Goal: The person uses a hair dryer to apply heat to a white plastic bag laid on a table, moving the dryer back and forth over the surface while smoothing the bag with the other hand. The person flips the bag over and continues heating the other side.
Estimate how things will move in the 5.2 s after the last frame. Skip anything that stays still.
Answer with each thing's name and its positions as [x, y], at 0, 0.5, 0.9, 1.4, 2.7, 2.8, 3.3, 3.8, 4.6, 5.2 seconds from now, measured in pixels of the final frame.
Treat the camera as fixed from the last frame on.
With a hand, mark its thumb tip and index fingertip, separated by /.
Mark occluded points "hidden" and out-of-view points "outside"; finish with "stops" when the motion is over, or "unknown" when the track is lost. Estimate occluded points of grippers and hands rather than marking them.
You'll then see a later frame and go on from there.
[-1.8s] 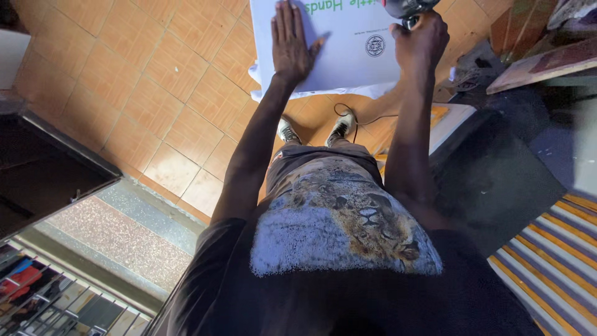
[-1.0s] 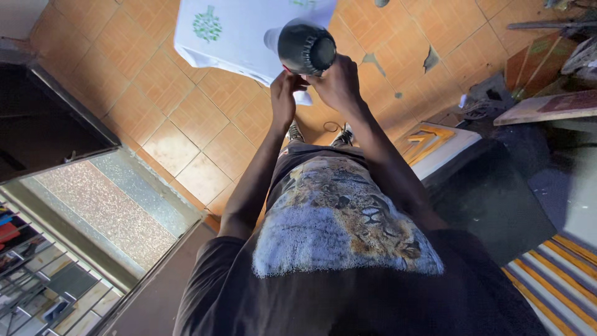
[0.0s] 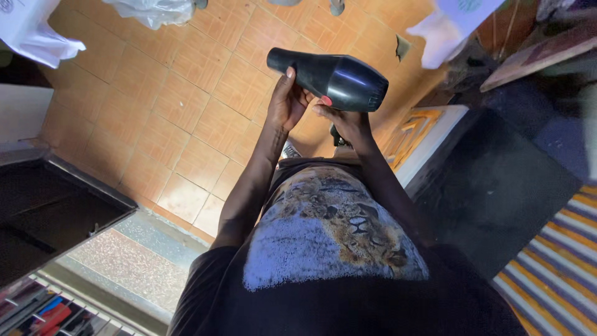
black hair dryer: [336, 81] [376, 42] [311, 68] [284, 67] [281, 78] [279, 80] [281, 73] [283, 80] [284, 69] [277, 77]
white fabric with green print: [30, 21] outside hidden hidden hidden hidden hidden hidden hidden hidden
white fabric with green print: [457, 19] outside [306, 5] [278, 35] stops
left hand: [291, 71]/[305, 71] [317, 81]/[305, 73] [256, 91]/[254, 81] [244, 106]/[239, 96] [250, 117]/[235, 102] [251, 116]/[236, 100] [252, 116]/[244, 100] [247, 119]/[238, 111] [260, 123]/[259, 117] [249, 126]/[249, 118]
right hand: [315, 106]/[319, 105] [365, 71]/[372, 80] [320, 87]/[326, 85] [295, 91]/[306, 88] [296, 94]/[308, 93] [289, 94]/[300, 94] [286, 92]/[301, 89] [296, 96]/[309, 92] [291, 88]/[304, 85] [288, 94]/[300, 91]

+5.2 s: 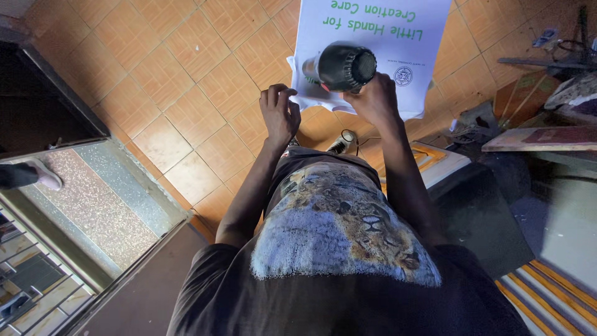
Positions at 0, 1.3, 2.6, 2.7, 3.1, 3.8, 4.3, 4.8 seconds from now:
black hair dryer: [343, 67] [360, 50] [417, 33] [443, 37] [364, 10] [457, 42] [345, 27] [404, 34]
left hand: [290, 103]/[296, 96] [309, 86]/[296, 65] [311, 69]/[296, 54] [312, 71]/[297, 54] [316, 77]/[300, 56] [310, 70]/[296, 53] [302, 76]/[297, 65] [302, 68]/[301, 61]
right hand: [347, 88]/[359, 89] [355, 77]/[366, 75] [399, 47]/[414, 51] [423, 54]/[434, 55] [352, 37]/[362, 45] [435, 71]/[444, 72] [339, 57]/[352, 54] [386, 60]/[399, 69]

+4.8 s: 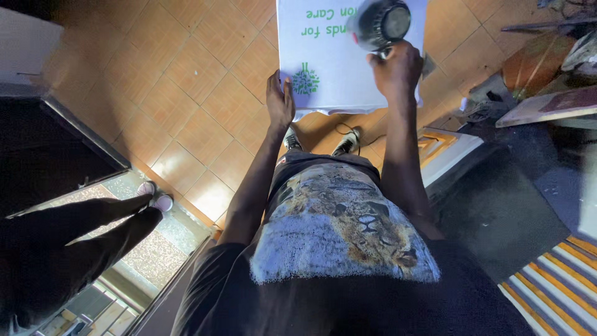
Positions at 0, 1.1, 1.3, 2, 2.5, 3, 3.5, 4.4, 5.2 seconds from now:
black hair dryer: [382, 25] [319, 68] [328, 77] [346, 59] [377, 64] [365, 80] [393, 84] [350, 65] [362, 82]
white fabric with green print: [349, 35] [349, 35] [349, 35] [329, 41] [204, 35] outside hidden hidden hidden
white fabric with green print: hidden hidden hidden hidden hidden [579, 61] [539, 60] [372, 56] [385, 51]
left hand: [286, 78]/[286, 70] [272, 83]/[267, 72] [271, 84]/[262, 71] [296, 97]/[288, 79] [329, 90]/[331, 80] [330, 71]/[344, 73] [353, 76]/[367, 77] [300, 102]/[293, 88] [306, 104]/[303, 95]
right hand: [368, 55]/[383, 61] [326, 93]/[340, 90] [341, 96]/[348, 94] [344, 84]/[360, 82] [349, 87]/[354, 91] [367, 122]/[377, 116] [365, 113]/[377, 94] [351, 93]/[361, 95] [365, 104]/[381, 103]

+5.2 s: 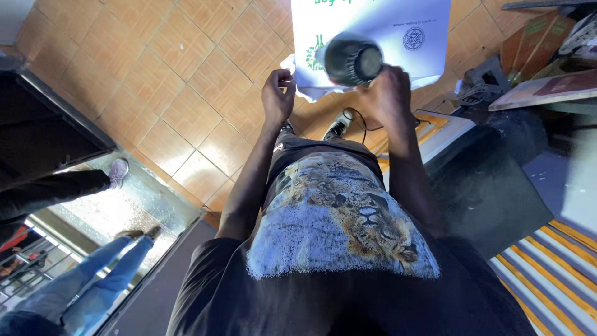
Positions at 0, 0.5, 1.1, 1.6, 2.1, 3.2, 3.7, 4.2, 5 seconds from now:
black hair dryer: [351, 60] [341, 52] [350, 43] [339, 60] [403, 12] [450, 1] outside outside [335, 4]
left hand: [293, 83]/[290, 72] [276, 74]/[288, 74] [276, 74]/[280, 70] [274, 79]/[270, 70] [303, 78]/[294, 58] [302, 49]/[297, 37] [301, 51]/[295, 35] [296, 50]/[294, 35] [290, 51]/[291, 42]
right hand: [353, 84]/[370, 83] [349, 75]/[357, 73] [350, 71]/[370, 62] [351, 82]/[356, 72] [395, 32]/[411, 35] [433, 23]/[443, 19] [346, 8]/outside [391, 5]/[402, 1] [336, 32]/[348, 23]

